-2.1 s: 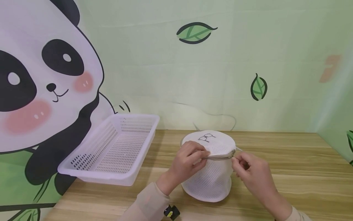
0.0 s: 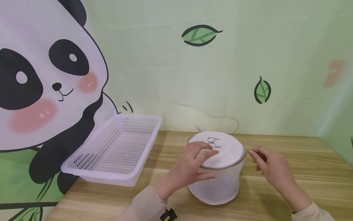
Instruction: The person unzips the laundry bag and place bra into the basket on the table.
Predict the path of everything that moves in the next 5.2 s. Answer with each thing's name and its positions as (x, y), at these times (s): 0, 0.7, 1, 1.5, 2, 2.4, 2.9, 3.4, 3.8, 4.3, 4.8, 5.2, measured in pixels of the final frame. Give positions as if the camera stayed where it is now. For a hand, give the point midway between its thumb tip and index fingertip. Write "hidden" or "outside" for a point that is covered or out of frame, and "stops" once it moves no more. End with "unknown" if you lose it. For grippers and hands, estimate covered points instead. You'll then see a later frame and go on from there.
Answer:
left hand: (212, 160) (191, 150) (187, 150) (187, 153) (187, 154) (188, 154) (189, 155) (189, 156) stops
right hand: (241, 149) (243, 149) (243, 149) (243, 150) (244, 150) (247, 147) (247, 142) (232, 148) (219, 155) (208, 160) stops

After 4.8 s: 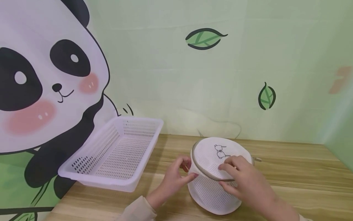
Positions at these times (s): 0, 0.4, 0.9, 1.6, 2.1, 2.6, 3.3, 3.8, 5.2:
right hand: (215, 171) (213, 170) (217, 168) (233, 147) (244, 144) (258, 140) (269, 142) (273, 145) (275, 157)

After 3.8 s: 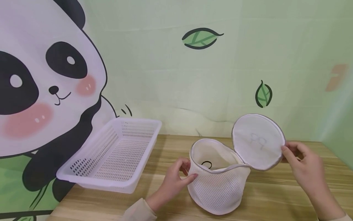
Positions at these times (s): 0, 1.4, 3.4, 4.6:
right hand: (271, 143) (273, 155) unknown

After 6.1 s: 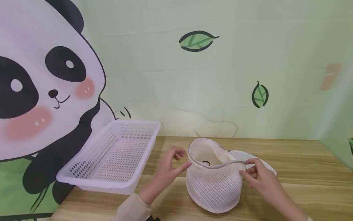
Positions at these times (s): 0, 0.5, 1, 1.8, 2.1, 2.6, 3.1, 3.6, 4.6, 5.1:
white mesh laundry bag: (216, 176) (215, 176) (215, 178) (214, 183) (213, 183) (213, 184) (212, 186) stops
orange bra with black straps: (206, 164) (206, 164) (206, 164) (206, 164) (206, 164) (214, 177) (213, 177) stops
left hand: (186, 154) (191, 150) (203, 149) (213, 162) (211, 164) (207, 166) (206, 169) (204, 170) (202, 172) (202, 172)
right hand: (234, 163) (232, 166) (231, 171) (228, 175) stops

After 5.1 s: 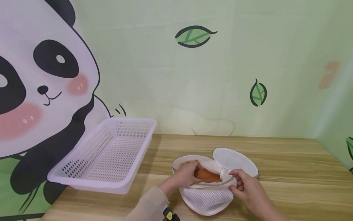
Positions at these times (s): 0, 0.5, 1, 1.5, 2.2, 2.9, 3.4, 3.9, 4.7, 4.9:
orange bra with black straps: (207, 176) (207, 176) (206, 176) (207, 174) (208, 175) (208, 173) (207, 169) (205, 167) (202, 163) (201, 162)
left hand: (198, 171) (198, 170) (198, 171) (197, 169) (200, 172) (197, 167) (197, 164) (194, 161) (188, 154) (186, 153)
right hand: (223, 175) (223, 175) (223, 175) (225, 173) (231, 169) (234, 169) (232, 169) stops

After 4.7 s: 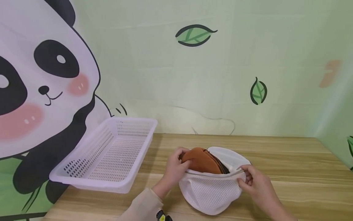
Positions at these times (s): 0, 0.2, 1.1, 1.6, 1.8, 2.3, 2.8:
orange bra with black straps: (203, 162) (202, 161) (200, 154) (195, 149) (191, 145) (184, 135) (163, 117)
left hand: (188, 153) (187, 152) (184, 146) (179, 141) (175, 138) (169, 130) (151, 115)

